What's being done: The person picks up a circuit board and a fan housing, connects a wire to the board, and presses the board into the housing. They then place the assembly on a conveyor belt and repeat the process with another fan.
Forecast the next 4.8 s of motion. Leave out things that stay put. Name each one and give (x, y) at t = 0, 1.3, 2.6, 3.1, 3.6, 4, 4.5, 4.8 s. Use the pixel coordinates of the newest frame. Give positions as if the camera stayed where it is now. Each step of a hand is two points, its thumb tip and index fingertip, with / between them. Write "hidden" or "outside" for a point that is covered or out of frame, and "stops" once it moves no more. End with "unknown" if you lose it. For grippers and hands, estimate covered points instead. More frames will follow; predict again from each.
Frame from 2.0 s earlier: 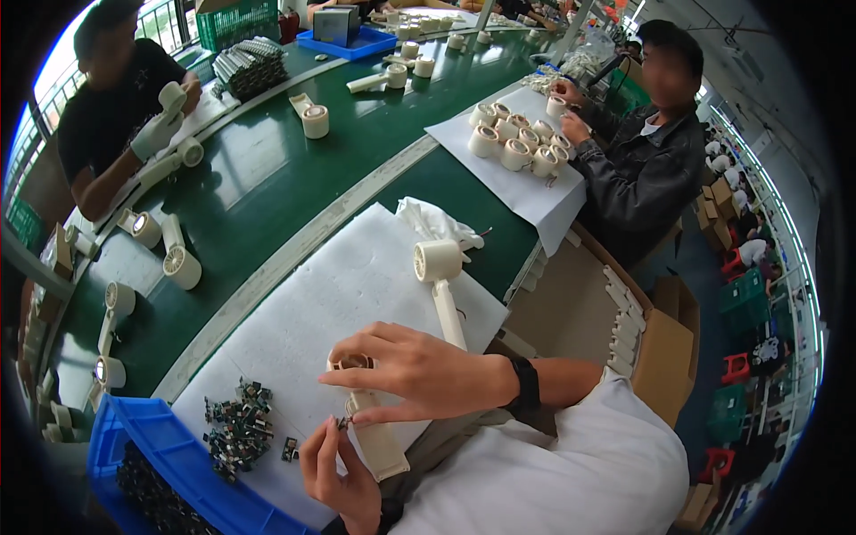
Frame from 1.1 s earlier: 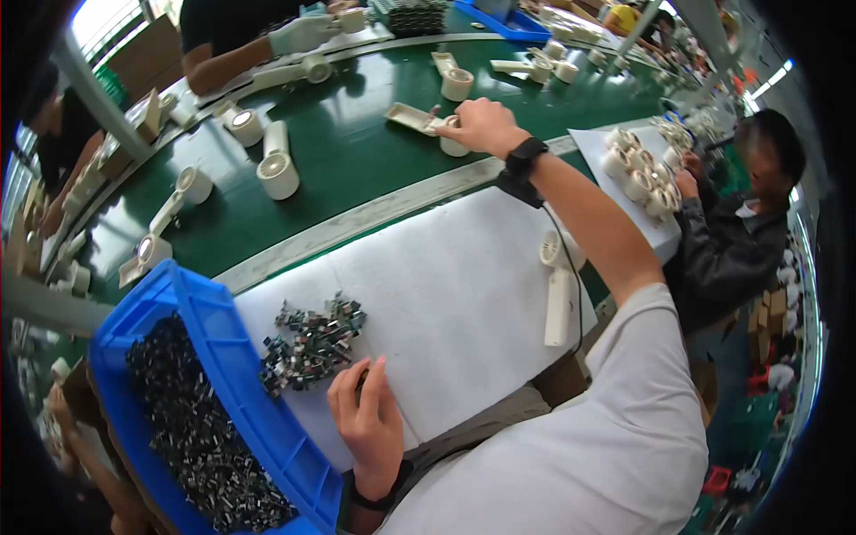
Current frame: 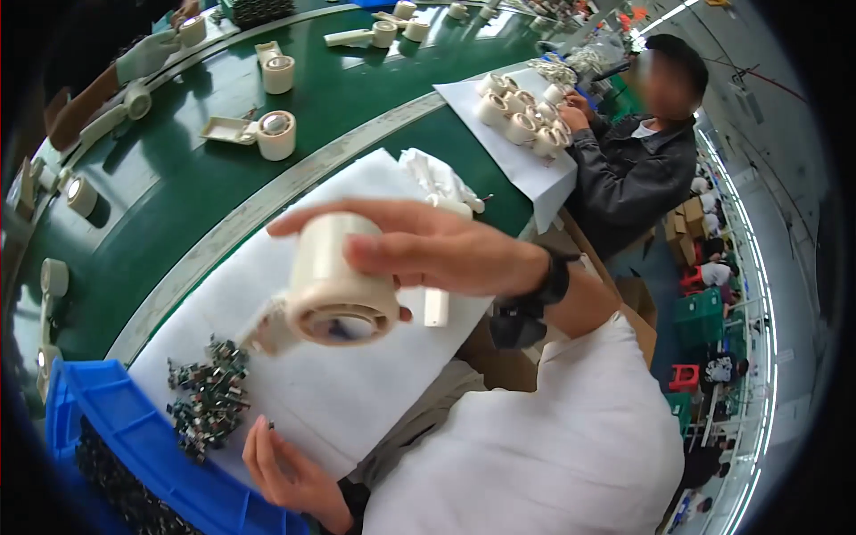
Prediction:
cream handheld fan housing: (328, 288) (337, 356) (372, 334) (375, 336) (376, 337) (376, 344) (385, 352) (385, 354)
small green circuit board: (270, 427) hidden (327, 383) (327, 390) (344, 391) (350, 399) (370, 402) (371, 404)
left hand: (275, 435)/(265, 418) (363, 437)/(374, 425) (334, 391)/(320, 367) (335, 398)/(325, 377) (346, 406)/(336, 381) (354, 414)/(347, 390) (370, 417)/(369, 395) (369, 416)/(367, 396)
right hand: (335, 245)/(274, 236) (357, 389)/(330, 382) (367, 371)/(350, 370) (375, 383)/(358, 379) (376, 384)/(362, 375) (378, 387)/(365, 378) (390, 396)/(378, 388) (387, 397)/(376, 388)

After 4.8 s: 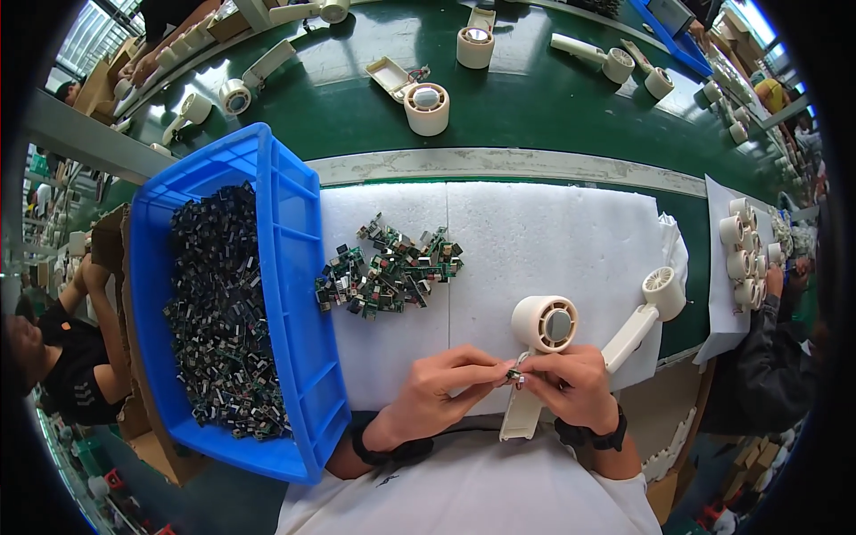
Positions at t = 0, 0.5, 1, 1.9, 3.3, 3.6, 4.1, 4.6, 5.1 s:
cream handheld fan housing: (538, 348) (537, 327) (536, 335) (537, 335) (523, 336) (535, 343) (587, 109) (542, 99) (542, 99)
cream handheld fan housing: (605, 60) (605, 60) (605, 60) (605, 60) (605, 60) (605, 60) (605, 60) (492, 33) outside
small green circuit board: (514, 376) (502, 345) (504, 351) (503, 358) (474, 353) (480, 345) (567, 84) stops
left hand: (492, 383)/(512, 368) (490, 360)/(502, 337) (489, 364)/(503, 341) (487, 366)/(506, 348) (461, 363)/(475, 344) (471, 356)/(487, 340) (436, 310)/(434, 278) (415, 312)/(413, 293) (447, 340)/(445, 323)
right hand: (518, 380)/(521, 368) (516, 366)/(520, 354) (518, 376)/(518, 361) (524, 365)/(524, 354) (512, 367)/(521, 353) (527, 341)/(534, 299) (579, 103)/(595, 96) (474, 49)/(486, 26) (483, 37)/outside

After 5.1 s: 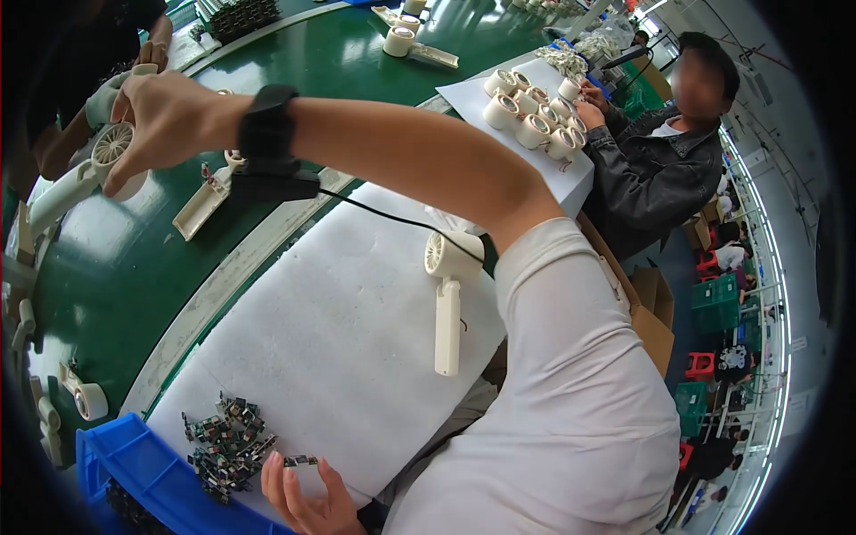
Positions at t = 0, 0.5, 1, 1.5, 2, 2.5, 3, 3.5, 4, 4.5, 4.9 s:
cream handheld fan housing: (98, 163) (383, 364) (368, 380) (363, 396) (363, 396) (363, 396) (369, 394) (365, 395) (366, 394) (375, 406) (380, 409)
cream handheld fan housing: (451, 277) (451, 277) (451, 277) (451, 277) (443, 277) (401, 253) stops
small green circuit board: (300, 460) (322, 442) (309, 445) (311, 455) (365, 455) (339, 453) (372, 461) (336, 436) (356, 426) (373, 437) (386, 441)
left hand: (307, 463)/(289, 461) (324, 450)/(313, 429) (311, 457)/(297, 438) (308, 467)/(302, 448) (373, 472)/(369, 454) (356, 456)/(329, 443) (377, 466)/(359, 454) (340, 445)/(320, 428) (355, 441)/(340, 419) (366, 449)/(357, 430) (381, 455)/(376, 433)
right hand: (124, 202)/(129, 125) (376, 366)/(348, 313) (335, 362)/(376, 314) (391, 374)/(382, 315) (434, 322)/(449, 267) (407, 394)/(376, 379) (390, 429)/(359, 427) (368, 422)/(358, 415) (375, 420)/(370, 418) (387, 432)/(384, 426) (394, 439)/(386, 431)

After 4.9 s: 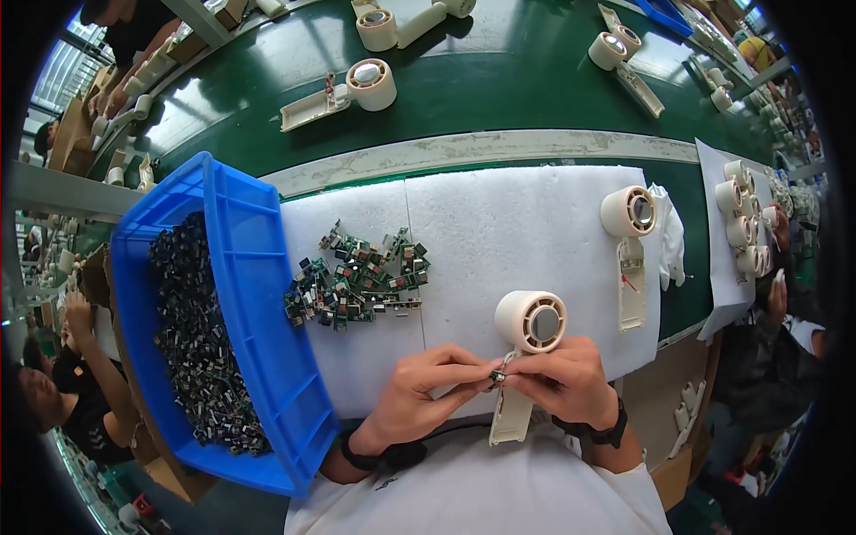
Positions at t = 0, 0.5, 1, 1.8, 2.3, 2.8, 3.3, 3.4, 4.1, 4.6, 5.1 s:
cream handheld fan housing: (526, 345) (521, 332) (518, 335) (532, 334) (527, 339) (531, 334) (530, 338) (528, 340) (518, 243) (370, 95) (370, 95)
cream handheld fan housing: (617, 63) (617, 63) (617, 63) (617, 63) (617, 63) (617, 63) (617, 63) (617, 63) (617, 63) (502, 47) (494, 53)
small green circuit board: (498, 377) (490, 354) (487, 358) (501, 365) (496, 373) (506, 371) (505, 367) (504, 367) (464, 258) (406, 84) (406, 84)
small green circuit board: hidden hidden hidden hidden hidden hidden hidden hidden hidden (417, 306) (463, 329)
left hand: (477, 387)/(499, 363) (475, 362)/(489, 333) (476, 362)/(492, 332) (473, 362)/(490, 339) (471, 362)/(483, 347) (478, 368)/(488, 354) (481, 366)/(491, 352) (482, 366)/(492, 350) (418, 316)/(410, 287) (410, 323)/(417, 308) (449, 342)/(456, 336)
right hand: (505, 380)/(509, 368) (516, 373)/(515, 360) (507, 373)/(509, 365) (509, 356)/(515, 345) (497, 358)/(506, 344) (498, 366)/(504, 354) (495, 364)/(503, 351) (497, 364)/(505, 351) (523, 221)/(518, 156) (523, 87)/(538, 56) (508, 95)/(523, 88)

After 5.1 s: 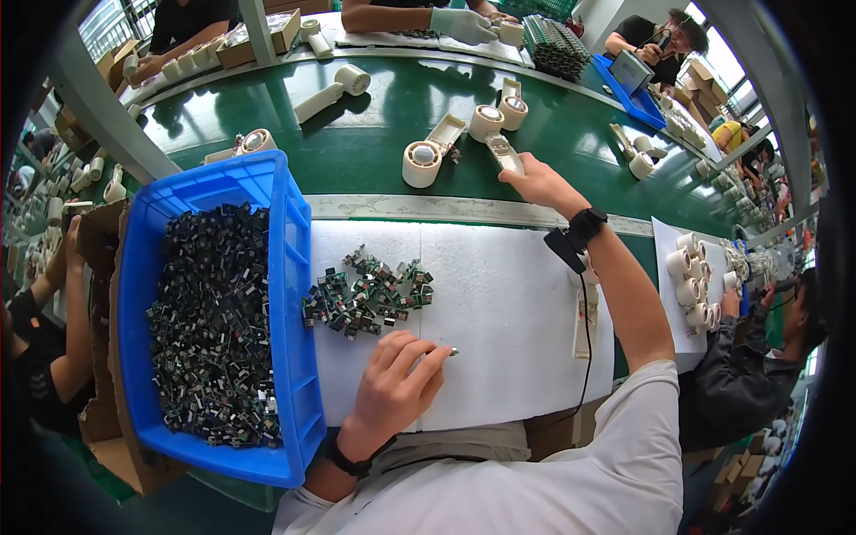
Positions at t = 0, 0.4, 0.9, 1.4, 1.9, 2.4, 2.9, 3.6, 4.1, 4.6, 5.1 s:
cream handheld fan housing: (494, 136) (516, 206) (505, 326) (512, 322) (502, 334) (501, 338) (500, 340) (491, 347) (489, 350) (489, 346) (499, 342)
small green circuit board: (448, 352) (445, 359) (454, 367) (444, 374) (453, 378) (449, 348) (453, 351) (461, 367) (467, 364) (463, 356) (467, 350)
left hand: (433, 364)/(443, 356) (441, 376)/(446, 365) (441, 376)/(450, 363) (445, 382)/(446, 366) (453, 391)/(454, 371) (446, 359)/(446, 335) (449, 363)/(453, 338) (446, 377)/(459, 355) (453, 380)/(464, 358) (449, 367)/(458, 344) (453, 362)/(464, 340)
right hand: (499, 173)/(511, 169) (553, 265)/(548, 255) (497, 405)/(503, 383) (483, 353)/(476, 331) (477, 361)/(473, 345) (473, 359)/(471, 343) (477, 363)/(474, 353) (472, 371)/(470, 360) (469, 374)/(467, 358) (468, 397)/(465, 382) (470, 396)/(464, 383)

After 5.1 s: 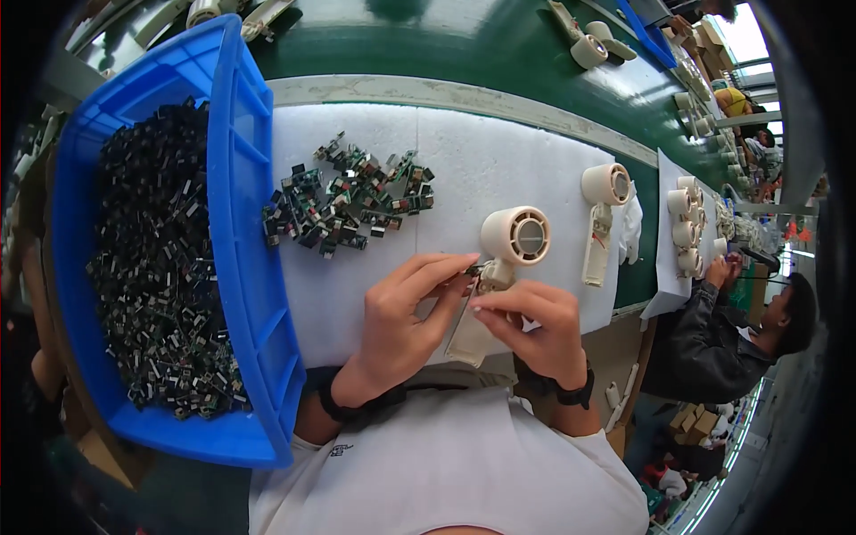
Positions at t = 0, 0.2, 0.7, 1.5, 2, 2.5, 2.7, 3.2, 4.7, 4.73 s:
cream handheld fan housing: (504, 259) (504, 256) (507, 255) (493, 262) (487, 275) (497, 47) (486, 32) stops
cream handheld fan housing: (606, 37) (606, 37) (606, 37) (606, 37) (606, 37) (606, 37) (558, 13) (557, 40) (526, 255) (527, 253)
small green circuit board: (473, 270) (474, 269) (484, 276) (473, 290) (466, 298) (485, 20) (497, 13) (497, 13) hidden hidden
small green circuit board: hidden hidden hidden hidden hidden hidden hidden (419, 223) (444, 298) (450, 301)
left hand: (454, 284)/(470, 256) (456, 283)/(474, 257) (458, 290)/(482, 264) (456, 320)/(479, 287) (416, 283)/(438, 254) (366, 253)/(378, 219) (378, 260)/(395, 217) (406, 260)/(422, 219) (428, 308)/(437, 294) (436, 313)/(444, 298)
right hand: (473, 325)/(469, 311) (496, 292)/(496, 280) (498, 286)/(497, 273) (485, 299)/(490, 285) (515, 272)/(524, 219) (546, 55)/(539, 36) (554, 28)/(560, 1) (543, 32)/(560, 16) (535, 265)/(548, 207) (538, 265)/(554, 209)

